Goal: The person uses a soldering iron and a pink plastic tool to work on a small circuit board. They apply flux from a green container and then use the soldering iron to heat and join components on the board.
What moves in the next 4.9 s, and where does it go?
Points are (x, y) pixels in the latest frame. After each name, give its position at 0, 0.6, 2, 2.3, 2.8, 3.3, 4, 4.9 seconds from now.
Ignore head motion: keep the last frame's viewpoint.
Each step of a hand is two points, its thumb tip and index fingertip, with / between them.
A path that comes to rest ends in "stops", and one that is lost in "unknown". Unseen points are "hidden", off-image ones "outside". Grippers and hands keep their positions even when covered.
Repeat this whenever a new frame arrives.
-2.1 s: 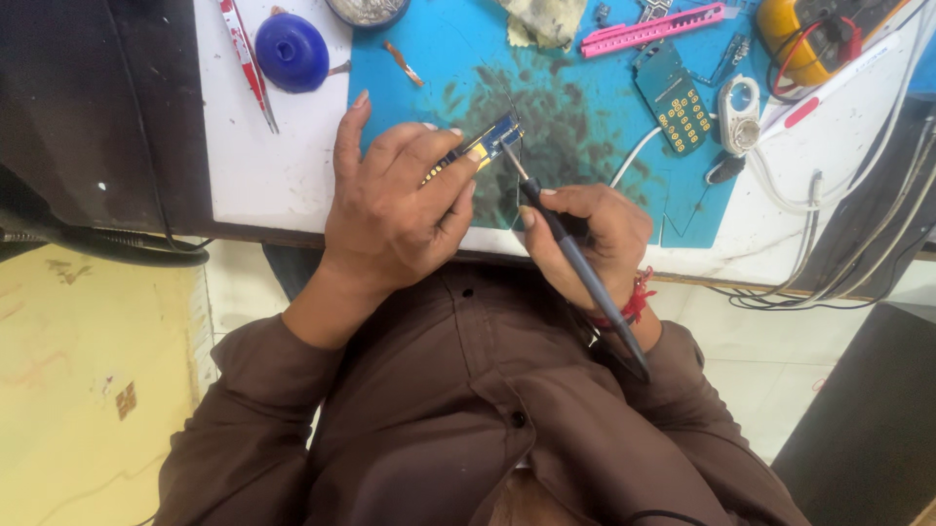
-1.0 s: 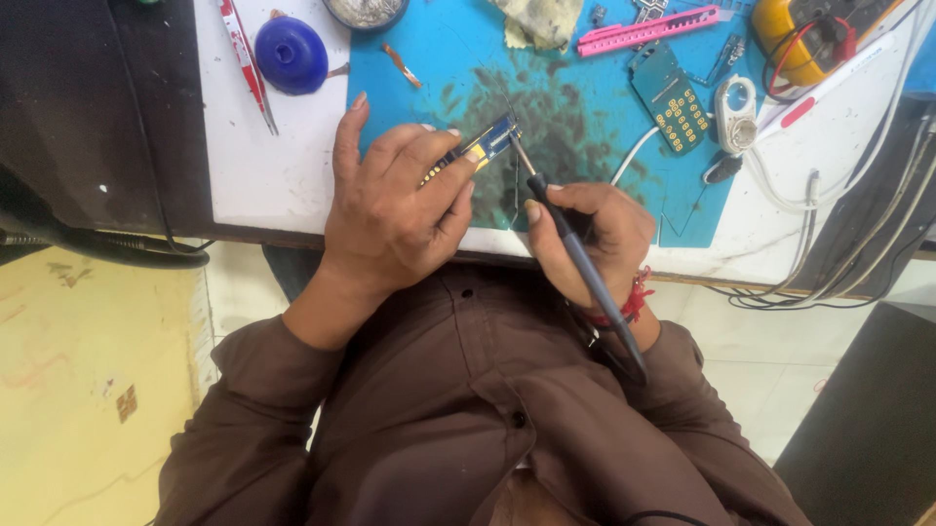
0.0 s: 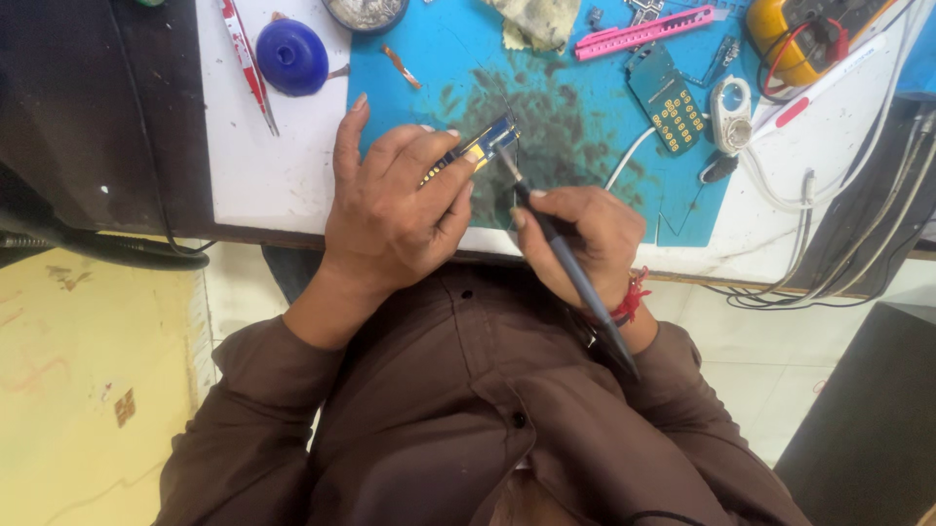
grey soldering iron: (563, 254) (577, 246) (623, 280) (594, 258) (580, 243) (576, 257) (604, 207) (583, 230)
small green bottle: hidden hidden (162, 36) (482, 210) (499, 196) (493, 219) (472, 200) (431, 110)
green bottle cap: hidden hidden hidden (509, 212) (526, 199) (523, 222) (574, 152) (588, 150)
left hand: (466, 183)/(468, 160) (464, 187)/(468, 154) (210, 66)/(135, 19) (495, 220)/(480, 175) (505, 216)/(499, 171) (511, 250)/(510, 201) (482, 219)/(493, 167) (448, 121)/(429, 70)
right hand: (524, 209)/(546, 196) (536, 200)/(557, 190) (576, 233)/(590, 206) (518, 242)/(561, 185) (506, 216)/(553, 173) (510, 248)/(552, 218) (564, 171)/(598, 138) (551, 198)/(584, 178)

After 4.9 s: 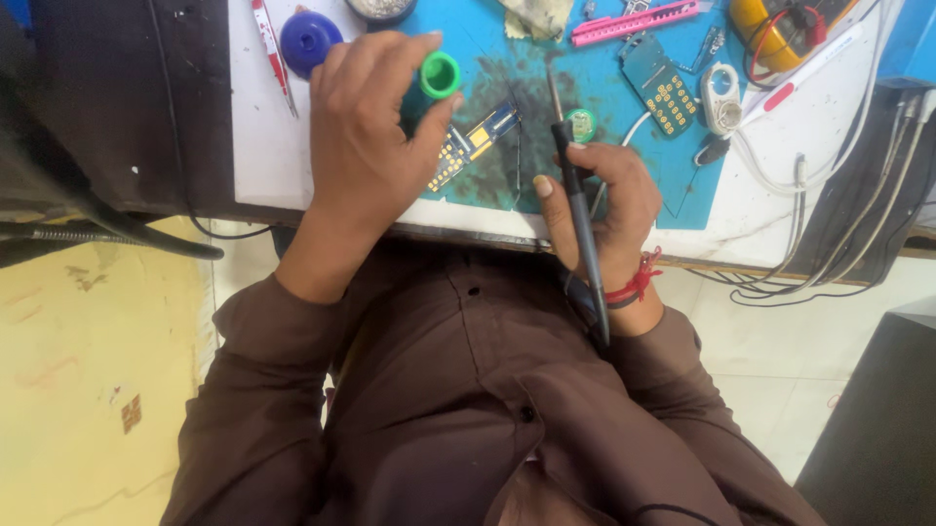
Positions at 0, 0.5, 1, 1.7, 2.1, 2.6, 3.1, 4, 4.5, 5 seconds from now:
grey soldering iron: (578, 205) (606, 174) (554, 218) (567, 216) (572, 212) (567, 223) (599, 211) (691, 117) (654, 86) (736, 111)
small green bottle: (430, 88) (459, 138) (487, 169) (495, 178) (500, 182) (500, 181) outside outside stops
green bottle cap: (581, 126) (573, 127) (509, 166) (518, 178) (523, 181) (521, 182) outside outside stops
round metal tin: (382, 4) (382, 4) (382, 4) (382, 4) (382, 4) (382, 4) (382, 4) (449, 65) (483, 96) (486, 96)
pink utility knife: (636, 22) (636, 22) (636, 22) (636, 22) (636, 22) (636, 22) (636, 22) (636, 22) (619, 19) (752, 32)
left hand: (446, 98)/(427, 45) (474, 148)/(456, 107) (492, 187)/(497, 138) (493, 193)/(506, 149) (495, 197)/(512, 150) (504, 198)/(513, 148) (187, 19)/outside unknown
right hand: (546, 176)/(578, 152) (559, 153)/(594, 113) (506, 189)/(529, 149) (510, 202)/(555, 152) (513, 207)/(559, 154) (511, 208)/(557, 162) (571, 177)/(590, 147) (672, 70)/(692, 30) (680, 32)/(664, 3) (681, 66)/(725, 21)

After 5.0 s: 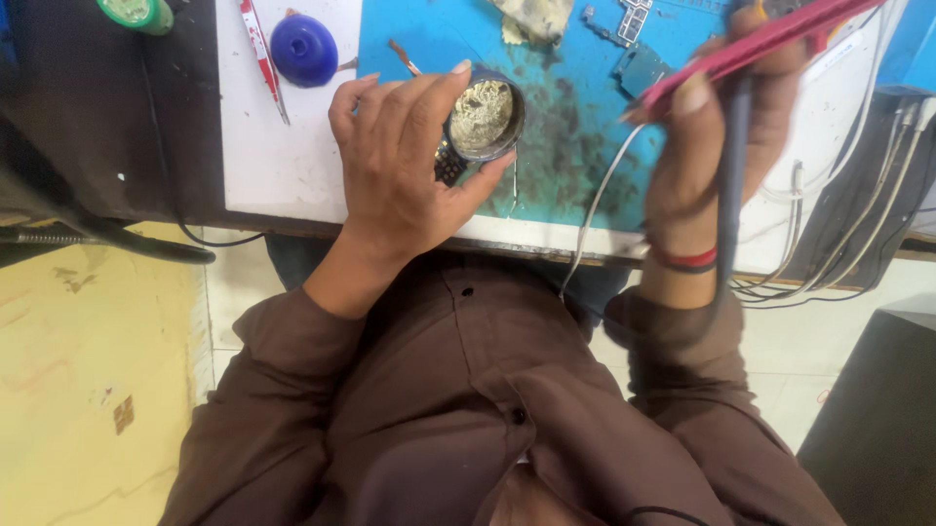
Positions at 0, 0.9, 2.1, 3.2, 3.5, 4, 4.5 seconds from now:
grey soldering iron: (736, 131) (571, 172) (663, 151) (571, 255) (610, 223) (578, 237) (576, 239)
round metal tin: (483, 115) (492, 126) (393, 27) stops
pink utility knife: (753, 48) (566, 157) (651, 138) (523, 223) (460, 161) (448, 149) (447, 152)
left hand: (499, 157)/(461, 73) (487, 158)/(479, 89) (491, 145)/(474, 97) (516, 197)/(530, 181) (498, 161)/(489, 136) (487, 151)/(476, 135) (488, 150)/(478, 136)
right hand: (681, 85)/(725, 41) (519, 137)/(537, 132) (624, 141)/(636, 121) (509, 236)/(542, 230) (585, 213)/(613, 156) (544, 200)/(565, 191) (541, 203)/(562, 194)

